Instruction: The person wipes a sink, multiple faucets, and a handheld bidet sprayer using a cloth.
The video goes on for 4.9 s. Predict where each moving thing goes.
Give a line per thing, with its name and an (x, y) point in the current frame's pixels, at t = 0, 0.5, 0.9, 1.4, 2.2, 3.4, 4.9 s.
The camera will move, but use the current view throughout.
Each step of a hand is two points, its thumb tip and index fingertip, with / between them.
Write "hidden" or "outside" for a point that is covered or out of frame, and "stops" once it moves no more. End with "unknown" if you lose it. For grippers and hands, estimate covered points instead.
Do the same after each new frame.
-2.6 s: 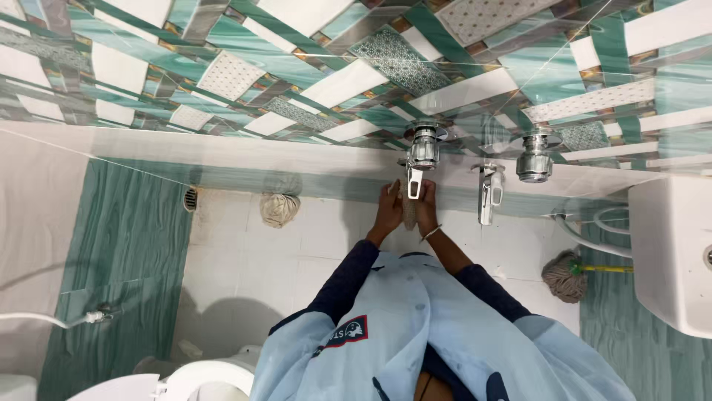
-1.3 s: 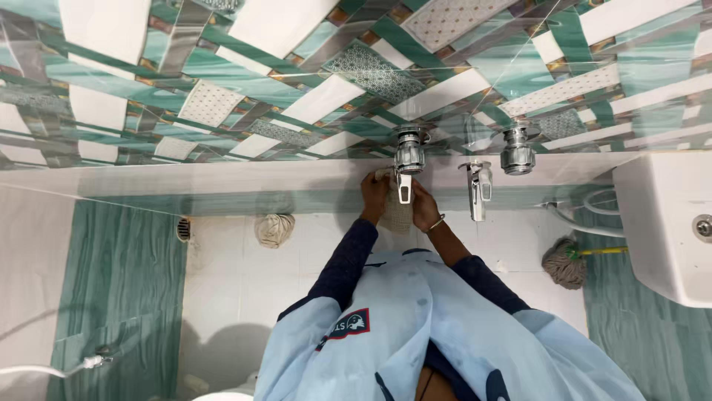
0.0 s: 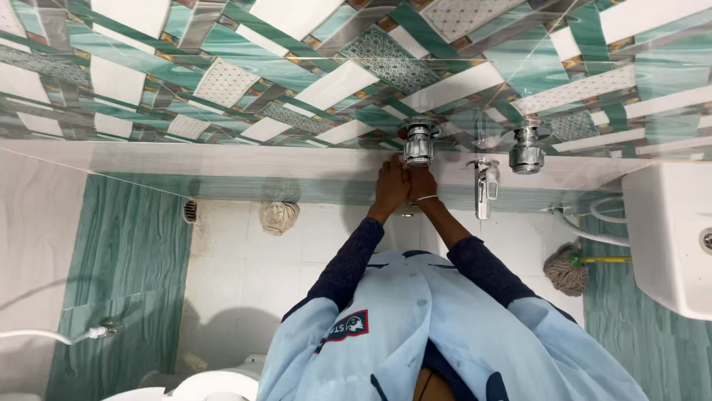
beige woven cleaning cloth: (407, 207) (411, 191) (418, 276) (421, 348) outside outside outside
left hand: (406, 168)/(401, 157) (414, 197)/(402, 181) (413, 266)/(398, 256) (412, 357)/(398, 364) outside outside outside
right hand: (401, 185)/(404, 177) (406, 188)/(421, 168) (409, 259)/(408, 250) (408, 334)/(402, 328) outside outside outside

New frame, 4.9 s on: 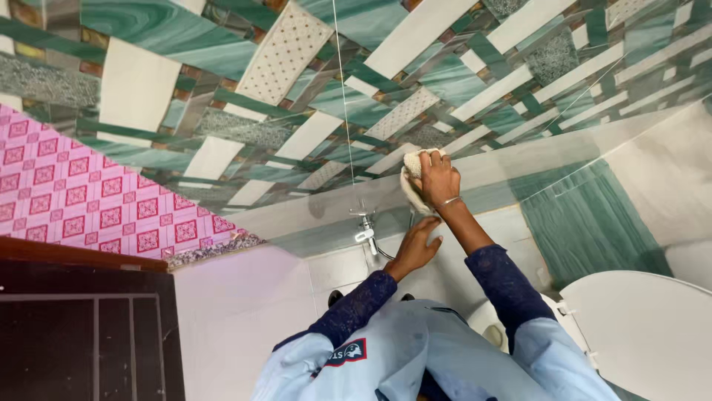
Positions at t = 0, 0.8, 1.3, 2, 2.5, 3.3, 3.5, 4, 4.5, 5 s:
beige woven cleaning cloth: (416, 178) (449, 149) (452, 199) (460, 217) (437, 228) (427, 241) (420, 247) (413, 242) (411, 248) (414, 255)
chrome handheld bidet sprayer with hose: hidden hidden hidden (455, 225) (439, 201) (451, 204) (451, 210) (433, 211) (439, 212) (445, 212)
left hand: (441, 238)/(440, 219) (399, 219)/(397, 203) (420, 243)/(433, 232) (424, 251)/(421, 251) (427, 270)/(435, 260) (428, 268)/(430, 249) (416, 273)/(421, 261) (410, 270)/(414, 262) (409, 275)/(413, 267) (411, 256)/(424, 261)
right hand: (413, 176)/(424, 156) (457, 138)/(475, 129) (474, 183)/(488, 161) (496, 193)/(488, 182) (462, 207)/(443, 195) (452, 217)/(438, 208) (445, 225)/(434, 209) (438, 226)/(428, 219) (440, 217)/(431, 211) (427, 244)/(429, 220)

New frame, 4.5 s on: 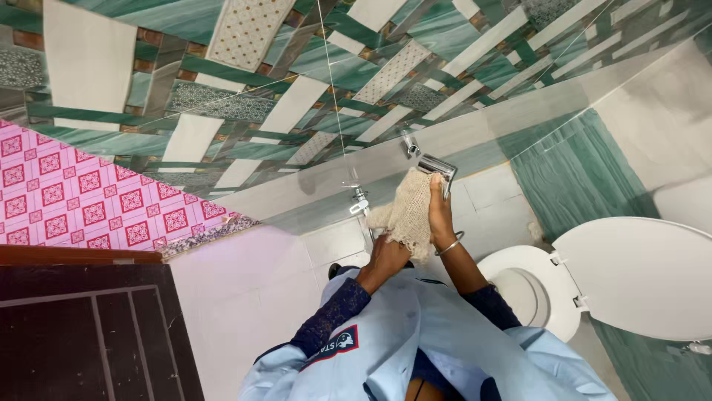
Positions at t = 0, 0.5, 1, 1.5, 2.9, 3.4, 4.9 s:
beige woven cleaning cloth: (408, 214) (412, 221) (437, 200) (424, 216) (424, 214) (418, 232) (349, 314)
chrome handheld bidet sprayer with hose: (435, 174) (441, 174) (456, 171) (444, 180) (444, 176) (394, 181) (210, 312)
left hand: (408, 241)/(411, 233) (408, 223)/(422, 225) (418, 223)/(416, 215) (423, 245)/(425, 243) (392, 225)/(393, 214) (414, 174)/(402, 174) (212, 356)/(249, 315)
right hand: (436, 179)/(426, 175) (425, 208)/(425, 184) (483, 166)/(441, 160) (459, 183)/(421, 180) (452, 182)/(421, 178) (411, 182)/(392, 181) (313, 294)/(317, 278)

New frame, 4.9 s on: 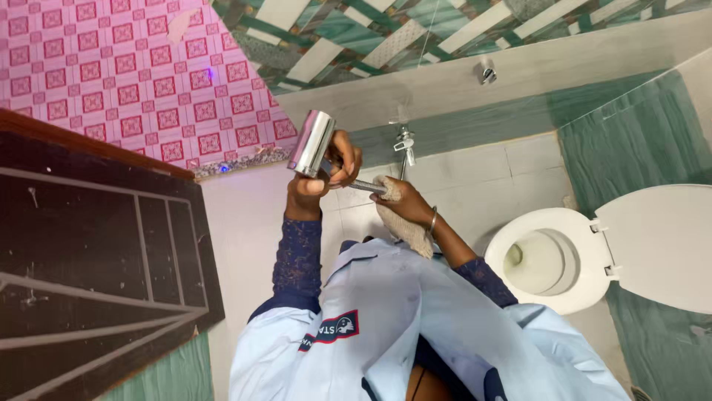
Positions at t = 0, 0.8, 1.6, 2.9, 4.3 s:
beige woven cleaning cloth: (403, 223) (412, 216) (397, 183) (434, 149) (411, 142)
chrome handheld bidet sprayer with hose: (315, 149) (336, 131) (387, 200) (330, 202) (377, 191)
left hand: (318, 187)/(344, 167) (355, 166)/(362, 140) (398, 206)/(394, 197) (330, 211)/(339, 205) (395, 193)/(384, 192)
right hand: (371, 197)/(373, 185) (395, 192)/(400, 189) (394, 180)/(396, 175) (439, 161)/(427, 154) (393, 156)/(403, 139)

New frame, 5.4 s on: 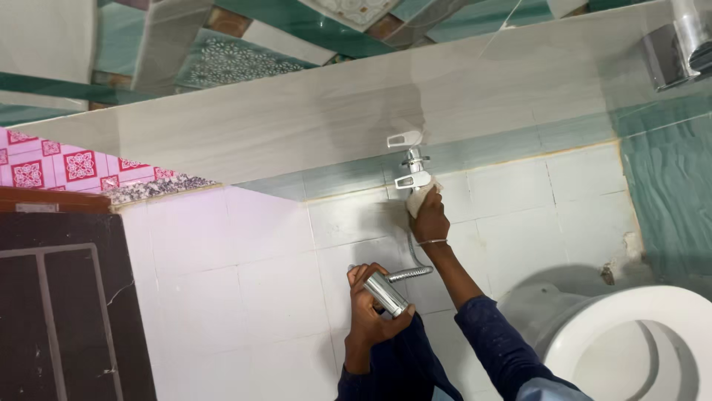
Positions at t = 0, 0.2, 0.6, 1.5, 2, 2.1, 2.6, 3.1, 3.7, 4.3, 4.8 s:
beige woven cleaning cloth: (419, 198) (421, 197) (427, 207) (410, 210) (462, 243) (513, 254) outside (571, 113) (551, 116) outside (686, 229)
chrome handheld bidet sprayer with hose: (385, 295) (392, 294) (385, 303) (395, 298) (469, 366) outside outside outside outside outside outside
left hand: (412, 309)/(394, 294) (417, 308)/(400, 293) (413, 317)/(391, 307) (420, 312)/(402, 300) outside/(475, 306) outside outside outside outside outside outside
right hand: (409, 211)/(437, 188) (407, 206)/(434, 181) (443, 175)/(432, 179) (428, 182)/(421, 186) (472, 231)/(465, 230) (533, 245)/(517, 241) outside (591, 63)/(618, 74) (618, 48)/(579, 92) outside outside

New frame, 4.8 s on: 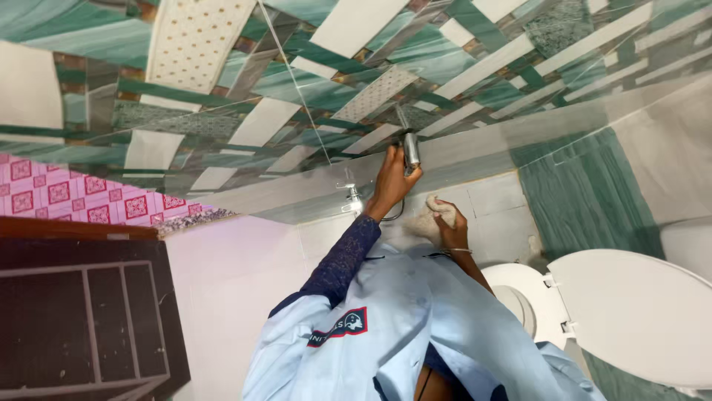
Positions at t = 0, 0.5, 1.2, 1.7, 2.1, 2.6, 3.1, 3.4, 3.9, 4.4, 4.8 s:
beige woven cleaning cloth: (426, 221) (376, 238) outside outside outside outside outside outside outside outside outside
left hand: (420, 169)/(407, 151) (365, 243)/(357, 230) outside outside outside outside outside outside outside outside outside
right hand: (436, 214)/(438, 203) (374, 234)/(367, 224) outside outside outside outside outside outside outside outside outside

